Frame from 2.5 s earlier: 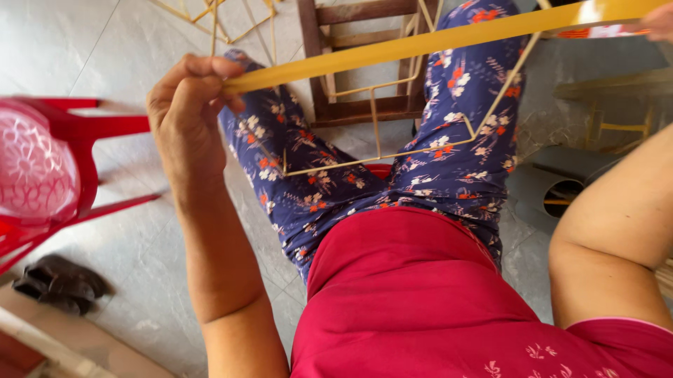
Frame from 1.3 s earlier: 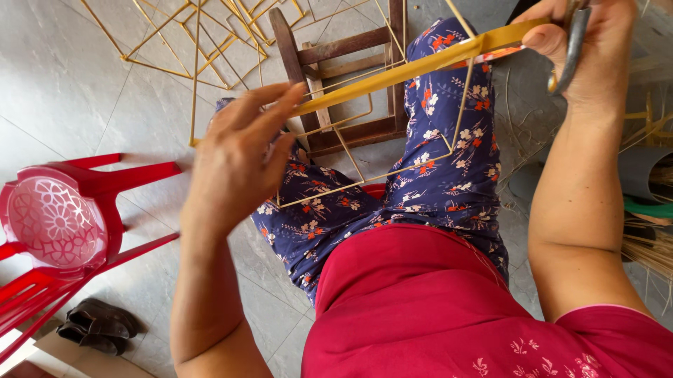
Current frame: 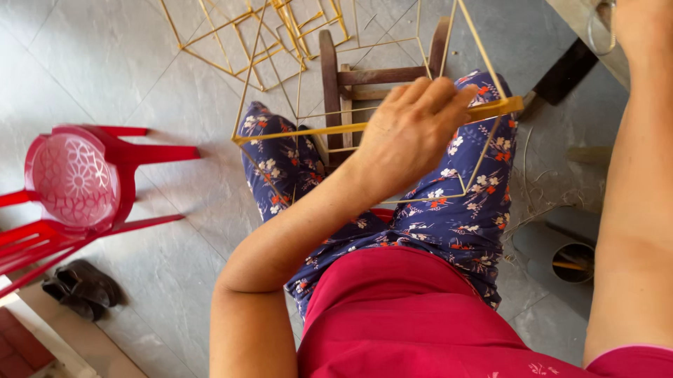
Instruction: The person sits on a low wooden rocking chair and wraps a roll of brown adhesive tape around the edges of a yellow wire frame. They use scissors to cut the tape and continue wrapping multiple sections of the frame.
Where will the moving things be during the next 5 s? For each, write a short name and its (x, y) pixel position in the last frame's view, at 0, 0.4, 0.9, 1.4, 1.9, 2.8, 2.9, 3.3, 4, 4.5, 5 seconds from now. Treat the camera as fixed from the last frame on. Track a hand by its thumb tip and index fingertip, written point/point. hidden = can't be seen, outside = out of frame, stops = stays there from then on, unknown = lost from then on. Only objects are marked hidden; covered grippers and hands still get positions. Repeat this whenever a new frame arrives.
roll of yellow-brown adhesive tape: (492, 109) (511, 109) (482, 116) (478, 103) (484, 159) (304, 144) (308, 160) (288, 185) (602, 122) (619, 91) (586, 90)
yellow wire frame: (363, 100) (365, 118) (360, 114) (355, 116) (352, 136) (354, 115) (359, 114) (343, 130) (369, 125) stops
silver-handled scissors: (602, 25) (590, 34) stops
left hand: (454, 121)/(467, 89) (335, 138)/(323, 130) (425, 131)/(438, 105) (493, 160)/(494, 151) (418, 264)/(399, 251) (230, 144)/(227, 137) (237, 151)/(234, 145) (239, 157)/(237, 143) (232, 153)/(228, 148) (226, 150)/(225, 149) (221, 152)/(219, 143)
right hand: outside/(615, 1) (398, 139)/(398, 119) (503, 127)/(510, 86) (451, 72)/(457, 11) (466, 100)/(475, 65) (312, 138)/(325, 126) (312, 154)/(322, 139) (295, 223)/(305, 184) (570, 170)/(569, 136) (603, 126)/(613, 102) (601, 99)/(602, 88)

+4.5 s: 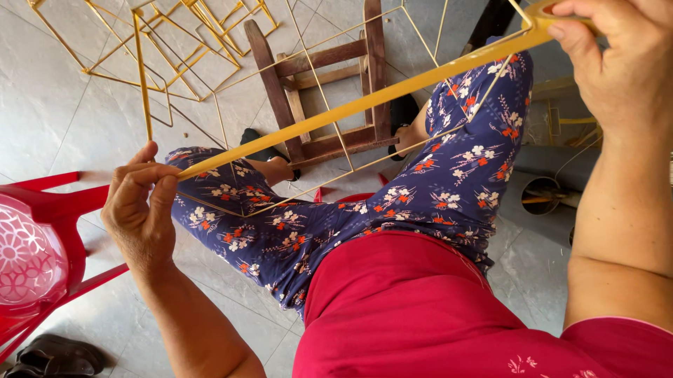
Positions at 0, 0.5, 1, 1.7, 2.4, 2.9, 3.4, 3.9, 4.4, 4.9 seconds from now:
roll of yellow-brown adhesive tape: (568, 17) (535, 23) (489, 41) (462, 59) (500, 44) (512, 32) (438, 110) (338, 218) (317, 286) (618, 127)
yellow wire frame: (331, 105) (327, 102) (321, 98) (308, 83) (334, 84) (328, 59) (370, 115) (334, 149) (332, 194) (350, 168)
left hand: (174, 173)/(173, 172) (168, 176)/(163, 167) (209, 156)/(206, 153) (245, 142)/(244, 139) (404, 102)/(419, 66) (505, 45)/(503, 21) (563, 202)/(566, 171) (266, 242)/(258, 236) (254, 252)/(238, 230) (237, 247)/(225, 243)
right hand: (560, 55)/(564, 29) (551, 28)/(549, 18) (355, 96)/(360, 93) (367, 89)/(357, 87) (569, 2)/outside (506, 36)/(511, 30) (492, 56)/(503, 43) (355, 216)/(344, 195) (349, 336)/(351, 292) (564, 194)/(585, 156)

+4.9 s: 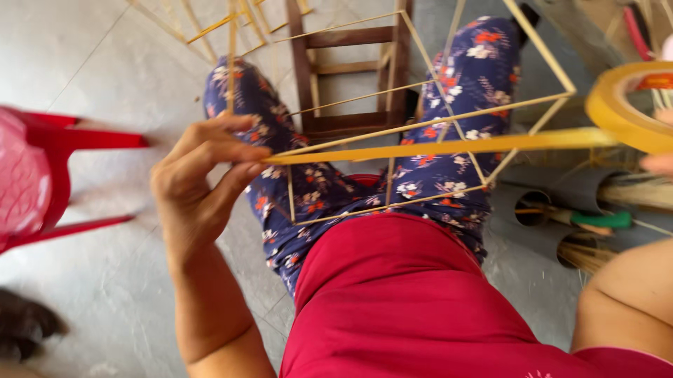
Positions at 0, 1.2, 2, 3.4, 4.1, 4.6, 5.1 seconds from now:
roll of yellow-brown adhesive tape: (644, 105) hidden hidden (482, 58) (257, 76) (311, 91) (615, 40)
yellow wire frame: (389, 105) (401, 100) (395, 101) (332, 70) (319, 52) (317, 31) (359, 46)
left hand: (265, 162)/(254, 153) (340, 137)/(328, 138) (362, 145)/(365, 114) (437, 152)/(393, 131) (179, 62)/(192, 61) (189, 86)/(191, 73) (161, 85)/(164, 95)
right hand: (584, 168)/(607, 135) (438, 117)/(428, 101) (510, 117)/(506, 78) (459, 61)/(466, 58) (270, 77)/(273, 44) (339, 143)/(325, 88) (579, 98)/(586, 57)

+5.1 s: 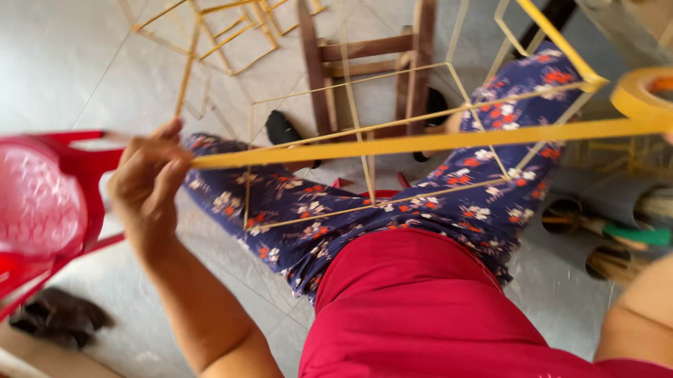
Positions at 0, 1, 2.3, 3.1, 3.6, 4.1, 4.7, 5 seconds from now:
roll of yellow-brown adhesive tape: (650, 100) (581, 89) (631, 112) (539, 110) (551, 106) (550, 120) (494, 119) (447, 117)
yellow wire frame: (373, 110) (375, 115) (373, 115) (376, 123) (377, 112) (362, 92) (422, 95) (453, 100)
left hand: (185, 155)/(188, 160) (184, 161)/(185, 163) (318, 156)/(320, 150) (307, 157)/(277, 164) (318, 150)/(309, 120) (545, 119)/(566, 84) (610, 139)/(610, 111) (356, 152)/(376, 169)
right hand: (606, 158)/(616, 112) (591, 103)/(602, 81) (481, 135)/(494, 120) (370, 149)/(383, 133) unknown

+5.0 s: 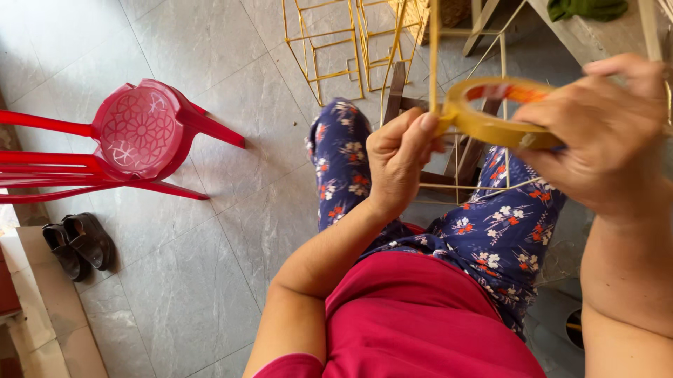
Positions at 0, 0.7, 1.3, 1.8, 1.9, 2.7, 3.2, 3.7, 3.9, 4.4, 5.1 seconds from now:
roll of yellow-brown adhesive tape: (507, 112) (496, 154) outside (667, 143) (660, 136) (567, 136) (505, 120) (513, 135) (506, 135) (498, 133) (401, 104)
yellow wire frame: (515, 94) (454, 122) (466, 122) (460, 118) (461, 119) (456, 112) (448, 118) (449, 121) (446, 126) (451, 123) (450, 117)
left hand: (432, 115)/(439, 140) (404, 152)/(396, 148) (391, 171)/(385, 163) (384, 169)/(379, 156) (391, 168)/(394, 157) (496, 169)/(507, 137) (567, 161)/(554, 151) (461, 169)/(443, 164) (420, 172)/(410, 151) (572, 167)/(566, 156) (325, 94)/(336, 116)
right hand: (508, 143)/(530, 119) (520, 191)/(506, 139) (643, 194)/(657, 163) (655, 156)/outside (649, 152)/(671, 141) (602, 144)/(589, 126) (577, 170)/(535, 159) (564, 168)/(525, 154) (562, 172)/(519, 161) (527, 162)/(527, 151) (399, 99)/(415, 104)

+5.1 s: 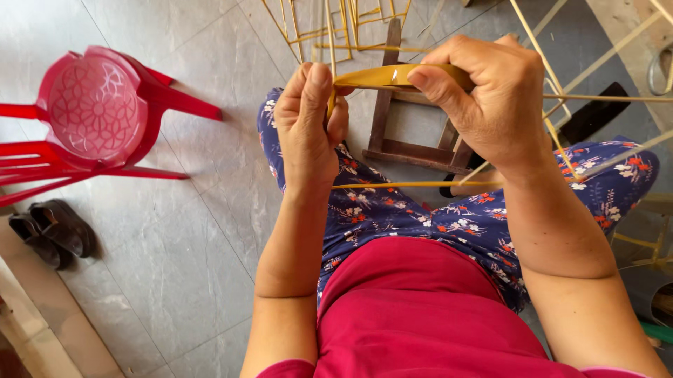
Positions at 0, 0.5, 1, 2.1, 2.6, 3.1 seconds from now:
roll of yellow-brown adhesive tape: (412, 79) (357, 87) (358, 85) (347, 57) (379, 53) outside
yellow wire frame: (473, 94) (465, 98) (469, 101) (470, 97) (446, 93) (463, 88)
left hand: (316, 67)/(330, 94) (293, 82)/(297, 96) (294, 84)/(293, 86) (288, 72)/(289, 76) (306, 73)/(306, 78) (286, 94)/(284, 97)
right hand: (411, 74)/(427, 77) (340, 83)/(362, 87) (339, 87)/(368, 88) (325, 46)/(350, 51) (372, 43)/(377, 43) (618, 57)/(611, 50)

